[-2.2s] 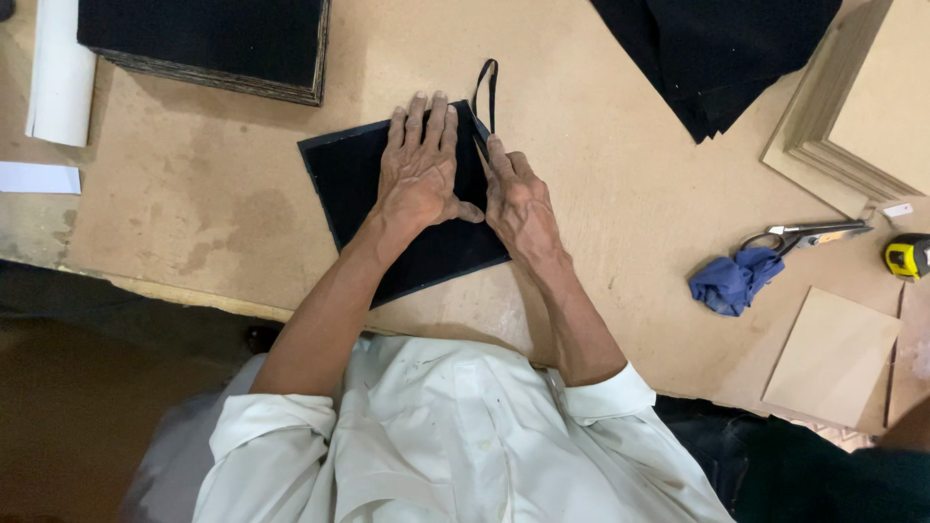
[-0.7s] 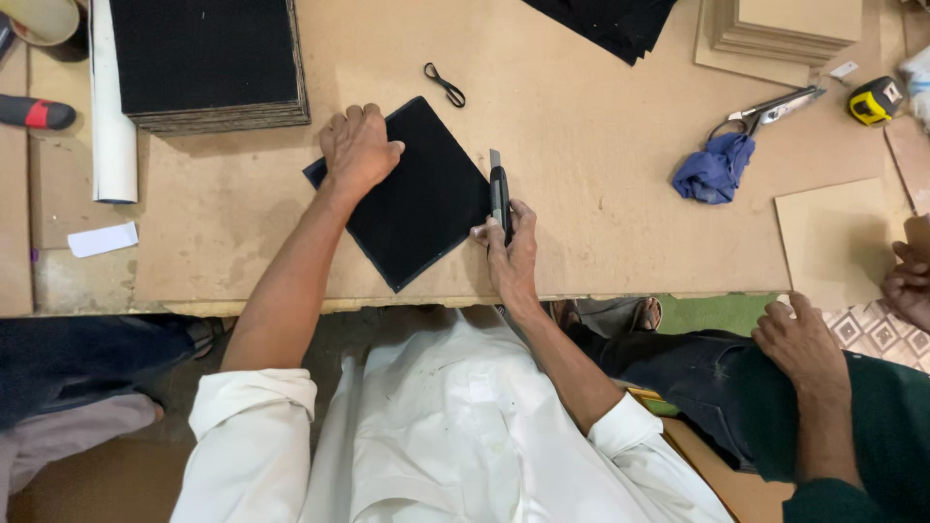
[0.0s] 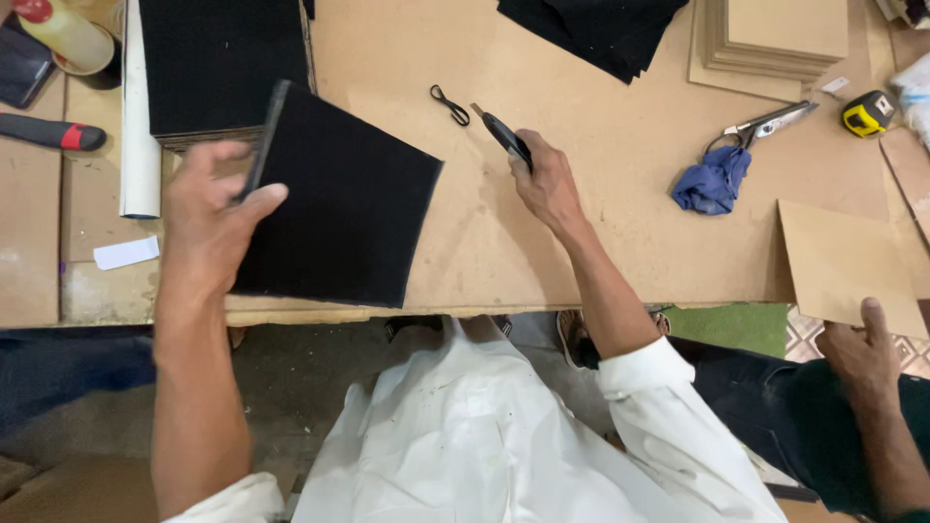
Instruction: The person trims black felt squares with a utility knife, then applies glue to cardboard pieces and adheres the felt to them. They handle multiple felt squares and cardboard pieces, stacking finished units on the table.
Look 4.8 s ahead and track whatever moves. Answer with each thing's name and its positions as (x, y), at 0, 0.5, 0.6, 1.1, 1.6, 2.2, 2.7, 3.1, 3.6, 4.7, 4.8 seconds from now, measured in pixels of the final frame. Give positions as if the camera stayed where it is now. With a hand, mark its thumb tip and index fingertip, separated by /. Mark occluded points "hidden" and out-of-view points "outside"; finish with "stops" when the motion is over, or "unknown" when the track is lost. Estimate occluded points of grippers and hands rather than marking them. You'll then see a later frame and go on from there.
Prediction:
black felt-covered square board: (337, 200) (209, 222) (306, 211) (438, 186) (432, 187) (430, 183) (431, 181) (427, 186) (431, 193) stops
black and grey utility knife: (503, 135) (498, 213) (537, 196) (595, 200) (508, 148) (491, 142) (493, 149) (506, 182) (536, 266) (615, 308) (610, 309)
left hand: (283, 191)/(252, 147) (132, 252)/(78, 229) (232, 237)/(196, 207) (415, 215)/(358, 166) (498, 241)/(466, 126) (498, 245)/(462, 132) (498, 244)/(465, 131) (501, 245)/(466, 132) (503, 243)/(470, 135) (516, 172)/(520, 174) (516, 192)/(517, 196)
right hand: (518, 160)/(518, 139) (517, 231)/(503, 209) (547, 215)/(543, 189) (599, 220)/(605, 198) (518, 177)/(519, 142) (509, 174)/(504, 139) (512, 180)/(502, 144) (524, 217)/(514, 179) (553, 310)/(548, 266) (610, 332)/(629, 301) (607, 334)/(625, 303)

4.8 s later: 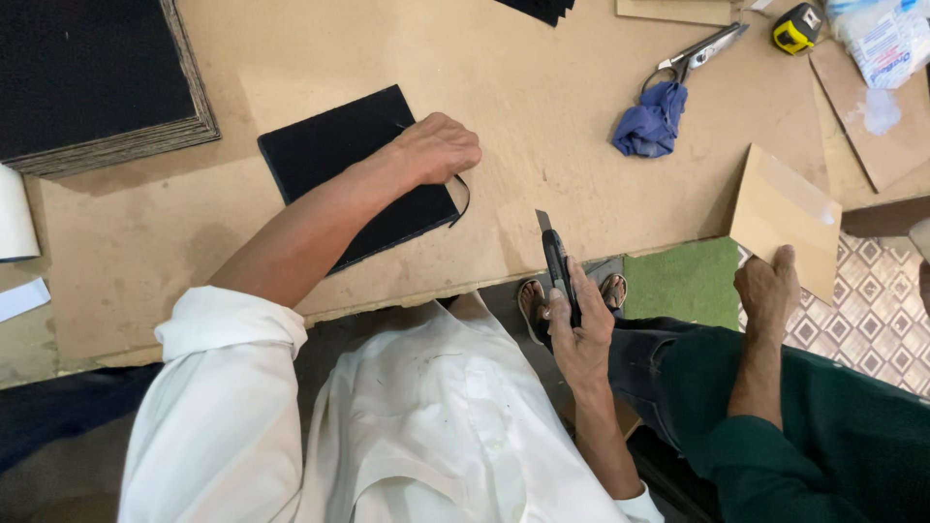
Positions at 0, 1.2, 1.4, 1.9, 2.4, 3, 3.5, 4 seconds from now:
black felt-covered square board: (357, 174) (357, 174) (357, 174) (350, 178) (316, 150) (326, 168) stops
black and grey utility knife: (558, 269) (613, 268) (575, 248) (438, 175) (549, 181) (403, 114) stops
thin black felt strip: (464, 186) (497, 256) hidden hidden hidden hidden hidden hidden
left hand: (451, 157)/(453, 162) (510, 319)/(517, 321) (449, 216)/(477, 177) (346, 132)/(325, 109) (241, 147)/(230, 131) (400, 217)/(362, 89) stops
right hand: (558, 294)/(572, 261) (600, 294)/(622, 267) (567, 278)/(585, 248) (441, 194)/(446, 167) (544, 205)/(552, 181) (419, 143)/(414, 102) (419, 143)/(413, 107) (413, 154)/(409, 119)

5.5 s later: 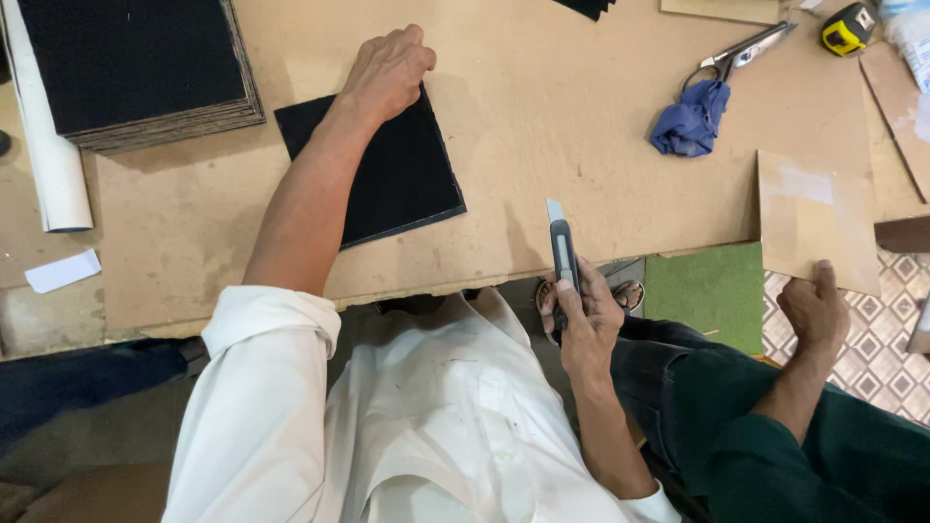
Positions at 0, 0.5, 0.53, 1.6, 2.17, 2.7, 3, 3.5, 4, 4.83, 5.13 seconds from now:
black felt-covered square board: (378, 163) (378, 163) (378, 163) (376, 164) (375, 165) (377, 164) (376, 163) (376, 163) (374, 168) (501, 87) (417, 123)
black and grey utility knife: (562, 261) (585, 279) (583, 279) (442, 105) (445, 121) (598, 194) (580, 215) (600, 228) (556, 203) (670, 195) (657, 185)
thin black felt strip: hidden hidden hidden hidden hidden (446, 134) (446, 140) (480, 160) outside stops
left hand: (407, 71)/(421, 69) (413, 79)/(419, 82) (413, 77)/(421, 78) (432, 195)/(411, 85) (434, 195)/(413, 86) (445, 116)/(438, 87) (436, 103)/(436, 102) (511, 92)/(493, 99) (392, 80)/(389, 41) (471, 50)/(454, 15) unknown
right hand: (564, 283)/(569, 253) (585, 300)/(591, 275) (584, 299)/(590, 274) (459, 137)/(457, 98) (465, 158)/(459, 133) (594, 220)/(613, 187) (577, 243)/(593, 211) (596, 255)/(615, 225) (542, 234)/(561, 205) (652, 211)/(674, 193) (638, 215)/(661, 192)

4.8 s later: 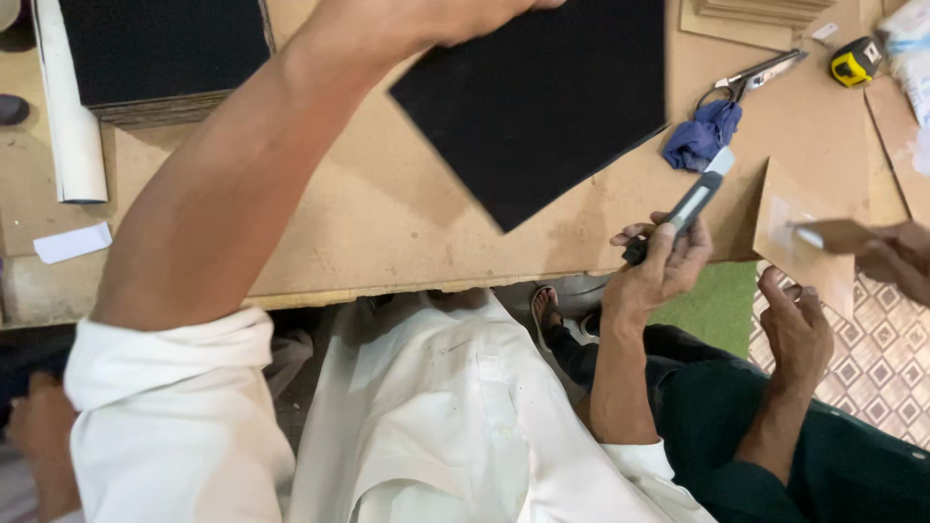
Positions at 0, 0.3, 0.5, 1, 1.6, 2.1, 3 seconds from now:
black felt-covered square board: (538, 94) (441, 122) (408, 131) (399, 129) stops
black and grey utility knife: (683, 211) (671, 200) (611, 209) (490, 85) (472, 77) (470, 81) (507, 214)
right hand: (665, 224)/(687, 209) (651, 227)/(674, 207) (599, 230)/(619, 208) (503, 115)/(506, 77) (490, 108)/(488, 74) (488, 117)/(482, 82) (522, 251)/(517, 210)

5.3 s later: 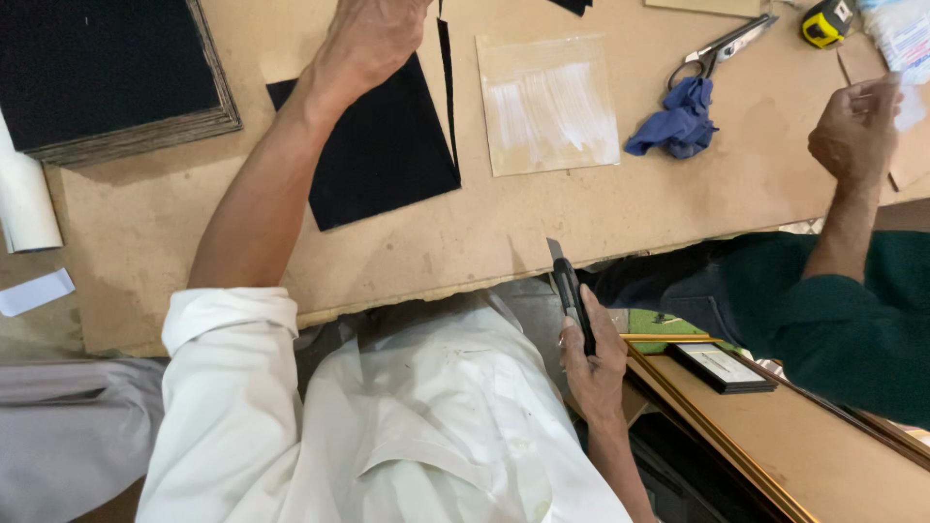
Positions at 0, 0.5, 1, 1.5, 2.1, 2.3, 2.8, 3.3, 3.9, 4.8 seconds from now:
black felt-covered square board: (371, 142) (371, 142) (364, 136) (355, 138) (350, 185) (342, 196) (337, 173) (344, 144) (259, 56) (54, 21)
black and grey utility knife: (570, 295) (538, 267) (442, 149) (489, 193) (494, 213) (488, 215) (489, 234) (489, 201) stops
thin black felt strip: (448, 87) (253, 432) hidden hidden hidden hidden hidden hidden hidden hidden
left hand: outside/(414, 12) (217, 347)/(284, 264) (371, 78)/(353, 39) (356, 76)/(336, 48) (278, 162)/(261, 148) (233, 177)/(214, 164) (238, 196)/(232, 194) (239, 170)/(230, 164) (137, 67)/(139, 73) outside
right hand: (569, 325)/(585, 288) (540, 294)/(553, 255) (432, 185)/(445, 155) (478, 219)/(488, 196) (484, 237)/(495, 212) (483, 238)/(493, 212) (482, 242)/(490, 216) (483, 222)/(493, 198) (482, 223)/(490, 198) (487, 226)/(498, 200)

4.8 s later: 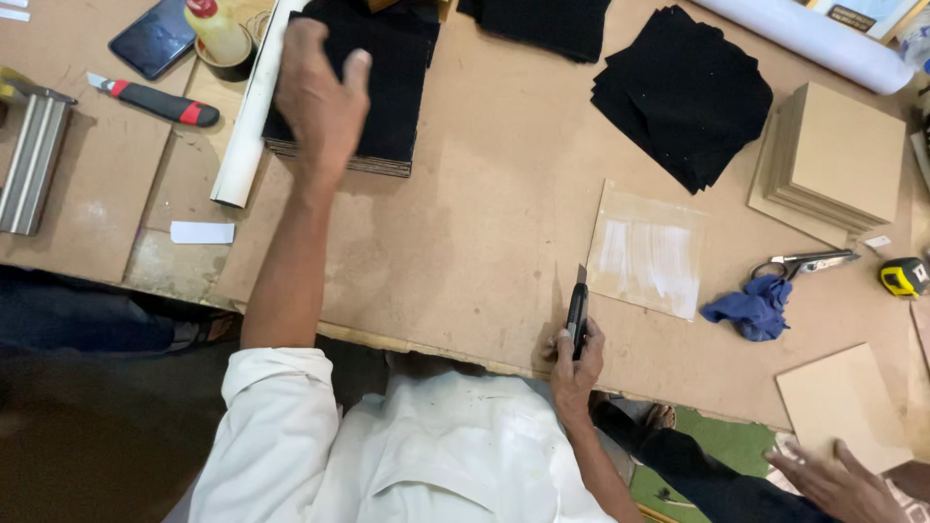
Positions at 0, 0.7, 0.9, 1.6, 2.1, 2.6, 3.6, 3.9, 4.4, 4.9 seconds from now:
black felt-covered square board: (356, 84) (381, 100) (377, 98) (493, 155) stops
black and grey utility knife: (577, 315) (571, 318) (570, 317) (569, 319) (566, 323) (568, 329) (564, 267) (472, 176) (449, 183) (449, 183)
left hand: (365, 50)/(323, 21) (415, 95)/(386, 71) (414, 111)/(405, 99) (440, 125)/(400, 94) (599, 128)/(598, 110) (519, 2)/(502, 15) (564, 257)/(566, 271) (472, 194)/(460, 173) (594, 269)/(577, 250) (606, 253)/(609, 251)
right hand: (564, 333)/(580, 316) (558, 336)/(571, 319) (558, 335)/(570, 317) (558, 337)/(570, 319) (557, 342)/(568, 320) (559, 347)/(572, 325) (561, 333)/(588, 297) (737, 348)/(751, 335) (723, 277)/(729, 284) (773, 320)/(750, 303)

